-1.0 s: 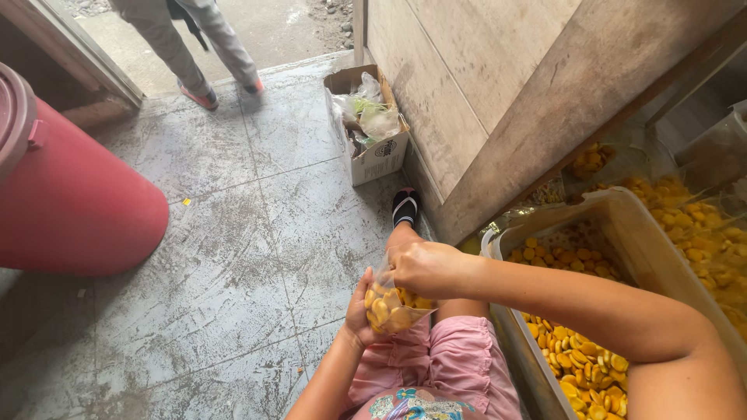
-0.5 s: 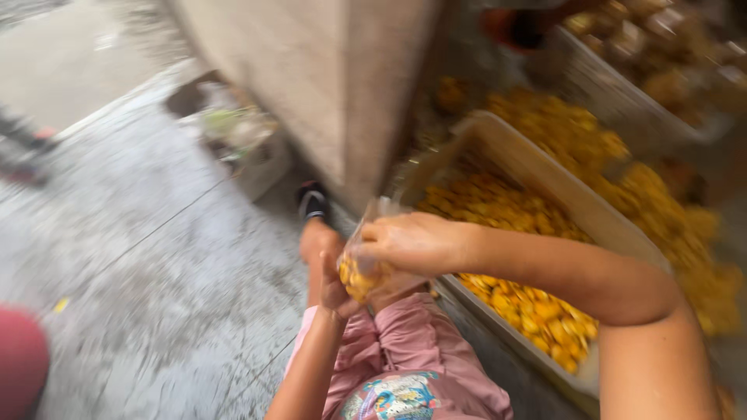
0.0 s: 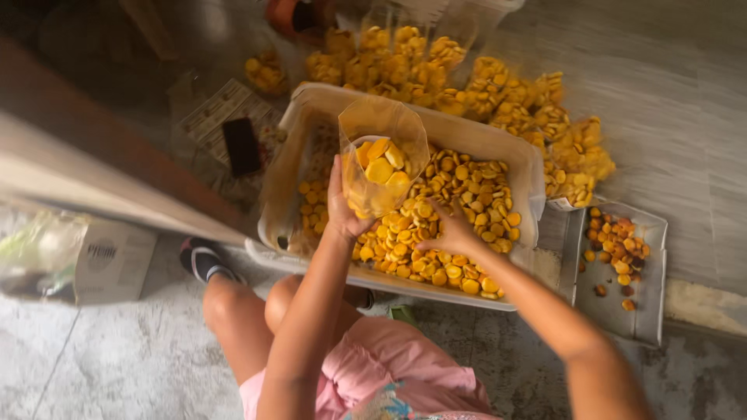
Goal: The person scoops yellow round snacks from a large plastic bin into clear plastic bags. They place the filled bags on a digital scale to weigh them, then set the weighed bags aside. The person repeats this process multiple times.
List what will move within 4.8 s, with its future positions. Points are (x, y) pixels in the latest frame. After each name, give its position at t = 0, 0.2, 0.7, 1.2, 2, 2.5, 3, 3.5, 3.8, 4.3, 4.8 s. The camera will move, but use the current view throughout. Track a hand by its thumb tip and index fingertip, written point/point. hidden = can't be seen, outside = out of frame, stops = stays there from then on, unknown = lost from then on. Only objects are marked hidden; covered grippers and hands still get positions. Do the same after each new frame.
clear plastic bag of yellow snacks: (381, 166) (406, 164) (380, 196) (399, 197) (401, 193) (396, 177) (408, 202) (403, 207) (404, 210) (412, 200) (390, 163)
left hand: (336, 157)/(375, 150) (366, 149)/(401, 147) (351, 172)/(380, 171) (364, 177)/(393, 177) (368, 172)/(403, 174) (343, 173)/(401, 170) (390, 177)/(411, 176) (393, 178)/(409, 181) (396, 182)/(414, 190) (388, 177)/(410, 181) (346, 162)/(392, 157)
right hand: (414, 248)/(429, 192) (394, 227)/(408, 183) (416, 220)/(414, 197) (449, 168)/(457, 141) (442, 201)/(438, 178) (421, 200)/(420, 195) (423, 194)/(423, 182) (418, 213)/(395, 183) (422, 207)/(412, 187) (457, 207)/(454, 173) (404, 190)/(411, 186)

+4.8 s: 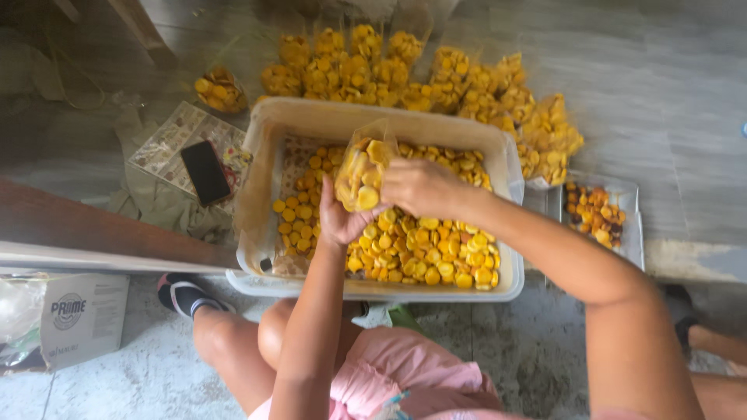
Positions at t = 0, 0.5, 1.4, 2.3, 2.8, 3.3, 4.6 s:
clear plastic bag of yellow snacks: (365, 173) (372, 206) (365, 188) (371, 205) (425, 212) (556, 252) (535, 248)
left hand: (320, 176)/(366, 163) (344, 179)/(374, 173) (323, 186)/(355, 173) (321, 183)/(375, 178) (339, 185)/(378, 187) (331, 194)/(342, 201) (322, 183)/(301, 171)
right hand: (385, 201)/(392, 196) (412, 230)/(398, 214) (382, 249)/(384, 218) (401, 224)/(406, 224) (463, 241)/(471, 234) (556, 261)/(563, 267) (465, 267)/(480, 241)

